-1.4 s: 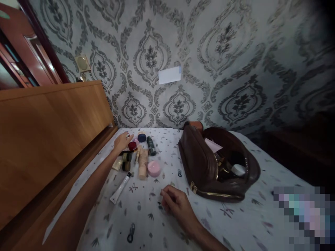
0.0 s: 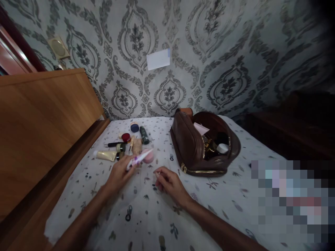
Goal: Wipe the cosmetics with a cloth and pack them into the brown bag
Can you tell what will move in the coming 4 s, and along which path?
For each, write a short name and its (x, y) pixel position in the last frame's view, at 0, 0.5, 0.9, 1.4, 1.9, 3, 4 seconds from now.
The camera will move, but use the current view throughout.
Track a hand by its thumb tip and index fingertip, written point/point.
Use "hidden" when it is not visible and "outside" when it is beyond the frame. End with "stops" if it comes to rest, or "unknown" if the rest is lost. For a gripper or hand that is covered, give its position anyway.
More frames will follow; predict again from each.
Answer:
pink and purple tube: (139, 159) (143, 173) (146, 174) (144, 186) (145, 188) (156, 188) (181, 190)
small white cloth: hidden hidden hidden hidden (122, 184) (141, 187) (164, 185)
left hand: (135, 163)/(138, 156) (134, 180)/(138, 173) (136, 174)/(137, 169) (136, 188)/(140, 173) (119, 187)/(127, 179) (136, 192)/(144, 179) (163, 189)/(168, 177)
right hand: (155, 173)/(154, 176) (153, 175)/(152, 176) (156, 174)/(154, 171) (157, 188)/(153, 184) (158, 194)/(154, 187) (159, 195)/(156, 189) (165, 178)/(166, 186)

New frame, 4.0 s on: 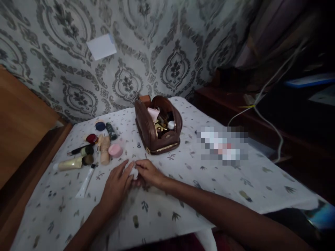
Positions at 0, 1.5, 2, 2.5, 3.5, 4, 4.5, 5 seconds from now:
pink and purple tube: (135, 172) (128, 182) (129, 169) (151, 161) (196, 156) (199, 160) (190, 150) (200, 129)
small white cloth: (131, 172) hidden hidden (136, 158) (164, 156) (166, 150) (165, 152) (163, 154)
right hand: (131, 166)/(132, 172) (129, 186)/(130, 176) (126, 181)/(129, 167) (152, 161)/(148, 161) (194, 139)/(191, 147) (189, 147)/(189, 157) (190, 145)/(178, 146) (196, 134)/(193, 125)

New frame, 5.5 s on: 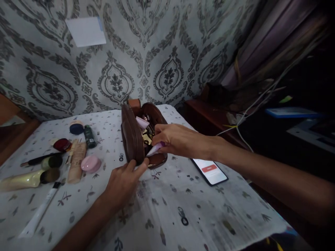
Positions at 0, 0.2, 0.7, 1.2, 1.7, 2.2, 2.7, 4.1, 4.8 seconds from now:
small white cloth: (144, 175) (144, 175) (142, 175) (141, 175) (141, 175) (141, 176) (141, 176) (140, 177) (137, 177)
right hand: (160, 149)/(160, 152) (156, 148)/(150, 148) (154, 145)/(153, 145) (147, 141)/(148, 147) (143, 150)/(135, 148) (141, 146)/(136, 147) (141, 150)/(134, 146) (155, 151)/(155, 150) (152, 124)/(148, 125)

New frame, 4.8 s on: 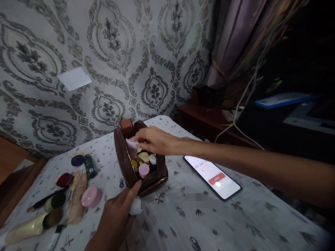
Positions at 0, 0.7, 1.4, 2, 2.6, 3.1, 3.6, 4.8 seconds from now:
small white cloth: (136, 206) (136, 207) (127, 236) outside outside outside (13, 234) outside
cream yellow tube: (25, 231) (25, 231) (25, 231) (25, 231) (25, 231) (30, 226) (33, 238) hidden
left hand: (126, 209)/(140, 182) (124, 213)/(140, 182) (120, 239)/(129, 201) outside/(111, 222) (13, 247)/(21, 229) (5, 227)/(8, 228) (21, 225)/(22, 233) (50, 229)/(55, 220)
right hand: (138, 146)/(136, 147) (136, 144)/(138, 147) (127, 145)/(134, 150) (129, 145)/(129, 148) (100, 220)/(94, 218) outside outside outside

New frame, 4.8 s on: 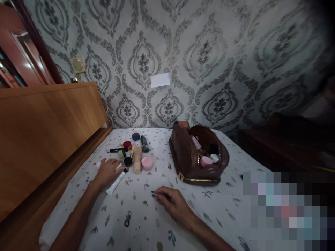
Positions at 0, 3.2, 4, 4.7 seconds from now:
small white cloth: (99, 165) hidden (151, 151) (170, 180)
dark green bottle: (144, 144) hidden (157, 146) (181, 180)
right hand: (158, 195)/(154, 197) (211, 144)/(212, 145) (214, 149)/(205, 146) (179, 179)/(173, 170)

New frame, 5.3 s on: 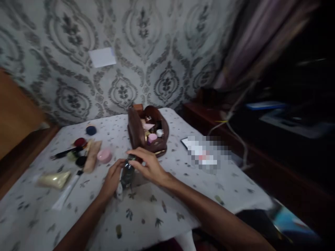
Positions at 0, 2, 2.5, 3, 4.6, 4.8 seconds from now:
small white cloth: (120, 187) (125, 176) (126, 173) (127, 170) (108, 197) (112, 193)
dark green bottle: (127, 174) (135, 171) (140, 164) (136, 162) (128, 173) (127, 179)
left hand: (130, 160)/(134, 162) (138, 185)/(134, 168) unknown
right hand: (134, 160)/(131, 152) (135, 163)/(131, 153) (133, 168)/(137, 160) (136, 163)/(136, 154) (142, 176)/(144, 163) (131, 198)/(136, 173)

